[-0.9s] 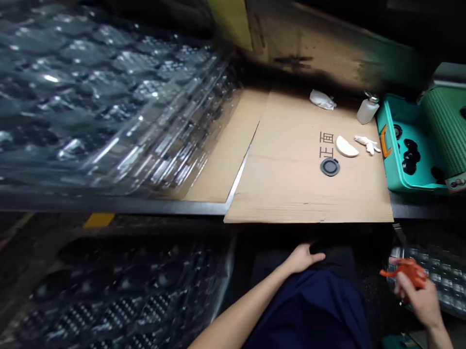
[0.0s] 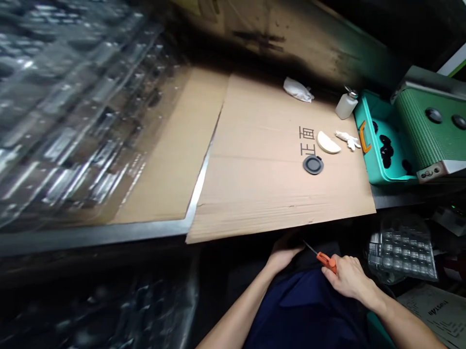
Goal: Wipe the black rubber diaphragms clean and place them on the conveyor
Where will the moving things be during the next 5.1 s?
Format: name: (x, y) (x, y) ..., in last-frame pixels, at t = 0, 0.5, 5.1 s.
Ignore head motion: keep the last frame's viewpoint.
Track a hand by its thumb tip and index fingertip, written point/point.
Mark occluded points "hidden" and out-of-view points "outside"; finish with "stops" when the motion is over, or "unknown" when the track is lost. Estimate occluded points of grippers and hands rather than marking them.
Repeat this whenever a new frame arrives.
orange air blow gun: (327, 262) (320, 264) (408, 214)
left hand: (305, 245)/(301, 231) (295, 230)/(294, 228) unknown
right hand: (326, 267)/(332, 270) (322, 269)/(327, 269) (325, 154)/(323, 149)

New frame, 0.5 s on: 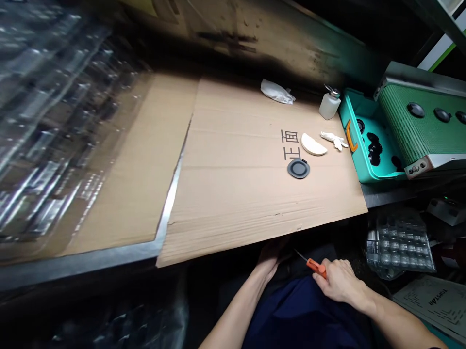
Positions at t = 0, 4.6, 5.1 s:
white half-round sponge: (313, 145) (308, 146) (306, 137)
orange air blow gun: (316, 268) (401, 209) (401, 209)
right hand: (318, 273)/(323, 273) (311, 155)/(309, 150) unknown

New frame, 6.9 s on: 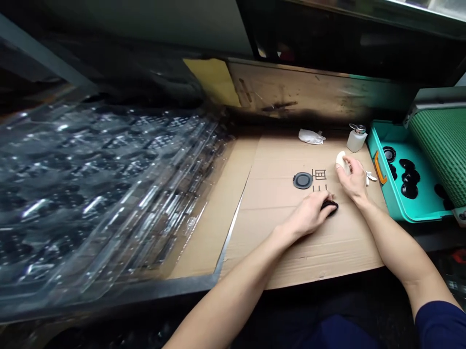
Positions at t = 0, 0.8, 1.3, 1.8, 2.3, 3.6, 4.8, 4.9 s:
white half-round sponge: (341, 160) (333, 162) (322, 178) (343, 161) (336, 164) (324, 178) (327, 176) (329, 180)
black rubber diaphragm: (330, 206) (314, 179) (314, 181) (316, 183) (315, 181) (321, 194) (323, 194) (324, 196)
left hand: (336, 204)/(330, 199) (304, 169)/(316, 168) (305, 171)/(316, 171) (301, 169)/(325, 176) (296, 165)/(323, 172) (321, 178)/(328, 191) stops
right hand: (338, 164)/(342, 157) (328, 170)/(329, 164) (324, 183)/(319, 184) (350, 153)/(344, 162) (337, 162)/(335, 167) (326, 184)/(325, 189) (329, 186)/(329, 191) (333, 187)/(333, 192)

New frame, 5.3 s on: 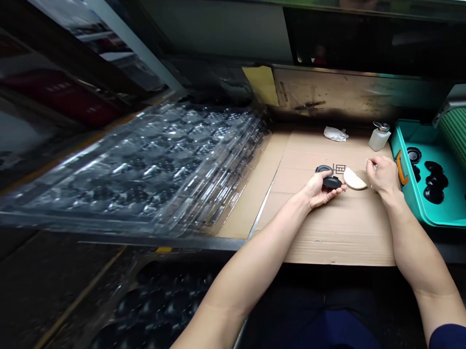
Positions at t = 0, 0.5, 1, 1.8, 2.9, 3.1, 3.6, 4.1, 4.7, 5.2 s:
white half-round sponge: (354, 179) (351, 175) (354, 170) (358, 158) (341, 157) (344, 156) (344, 159) (358, 167) (335, 174) (346, 163)
black rubber diaphragm: (332, 183) (294, 195) (298, 189) stops
black rubber diaphragm: (323, 171) (323, 171) (323, 171) (340, 167) (333, 167) (336, 166) (336, 168) (330, 166) (337, 165) (337, 171)
left hand: (332, 171)/(343, 179) (299, 183)/(295, 191) (303, 182)/(306, 184) (342, 164)/(337, 162) (333, 159)/(339, 159) (333, 160)/(339, 160) (333, 160)/(339, 161) (322, 157)/(337, 156) (332, 156)/(345, 162) (330, 160)/(345, 160)
right hand: (370, 161)/(368, 165) (349, 176)/(351, 169) (349, 173)/(352, 165) (351, 163)/(357, 155) (336, 170)/(337, 160) (337, 170)/(338, 160) (341, 168)/(343, 159) (352, 172)/(362, 162) (336, 170)/(338, 172) (340, 168)/(344, 166)

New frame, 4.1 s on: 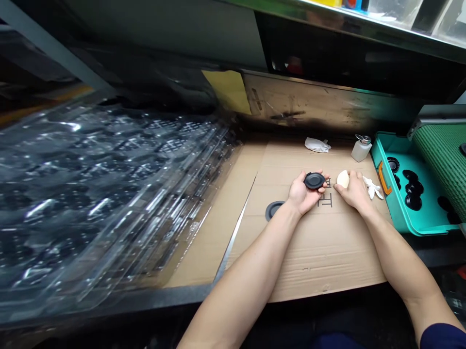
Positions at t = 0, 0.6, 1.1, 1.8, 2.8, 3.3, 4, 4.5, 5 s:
white half-round sponge: (343, 179) (321, 191) (331, 178) (339, 178) (360, 198) stops
black rubber diaphragm: (314, 180) (322, 179) (322, 185) (311, 179) (336, 198) (336, 196) (323, 186) (329, 191) (330, 194)
small twisted white cloth: (374, 189) (374, 189) (374, 189) (374, 189) (371, 136) (369, 137) (340, 166) (336, 185) hidden
left hand: (305, 171)/(321, 170) (316, 170)/(329, 176) (314, 173)/(330, 173) (302, 172)/(314, 169) (338, 176)/(346, 192) (338, 175)/(345, 190) (315, 168)/(329, 177) (327, 172)/(335, 193) (328, 174)/(335, 198)
right hand: (337, 184)/(346, 173) (321, 186)/(323, 187) (325, 182)/(328, 179) (340, 176)/(343, 175) (372, 133)/(370, 135) (371, 138)/(371, 138) (338, 162)/(339, 164) (335, 187)/(333, 188) (334, 188)/(333, 189)

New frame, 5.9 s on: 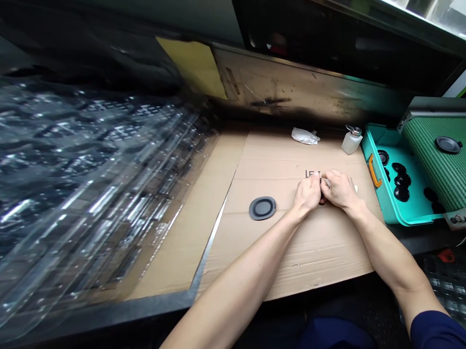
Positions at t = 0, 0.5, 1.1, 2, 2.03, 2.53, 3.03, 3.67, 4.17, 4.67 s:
white half-round sponge: (355, 188) (355, 188) (355, 188) (311, 179) (312, 177) (315, 174) (328, 174) (329, 174) hidden hidden
black rubber diaphragm: (321, 188) (305, 178) (309, 177) (314, 172) (309, 172) (309, 176) (314, 176) (293, 157) (282, 158) (282, 158)
small twisted white cloth: hidden (335, 175) (340, 170) (360, 182) stops
black rubber diaphragm: (447, 144) (447, 144) (447, 144) (447, 144) (447, 144) (447, 144) (447, 144) (447, 144) (447, 144) (365, 159)
left hand: (319, 172)/(324, 194) (300, 169)/(317, 171) (302, 167)/(316, 166) (304, 166)/(315, 161) (304, 167)/(315, 161) (309, 168)/(318, 167) (324, 179)/(307, 151) (298, 149)/(292, 153) (432, 150)/(426, 133) (364, 140)/(363, 155)
right hand: (323, 181)/(321, 182) (331, 170)/(329, 175) (336, 167)/(334, 168) (312, 183)/(312, 173) (312, 182)/(313, 173) (315, 178)/(317, 171) (326, 179)/(329, 172) (326, 178)/(328, 172) unknown

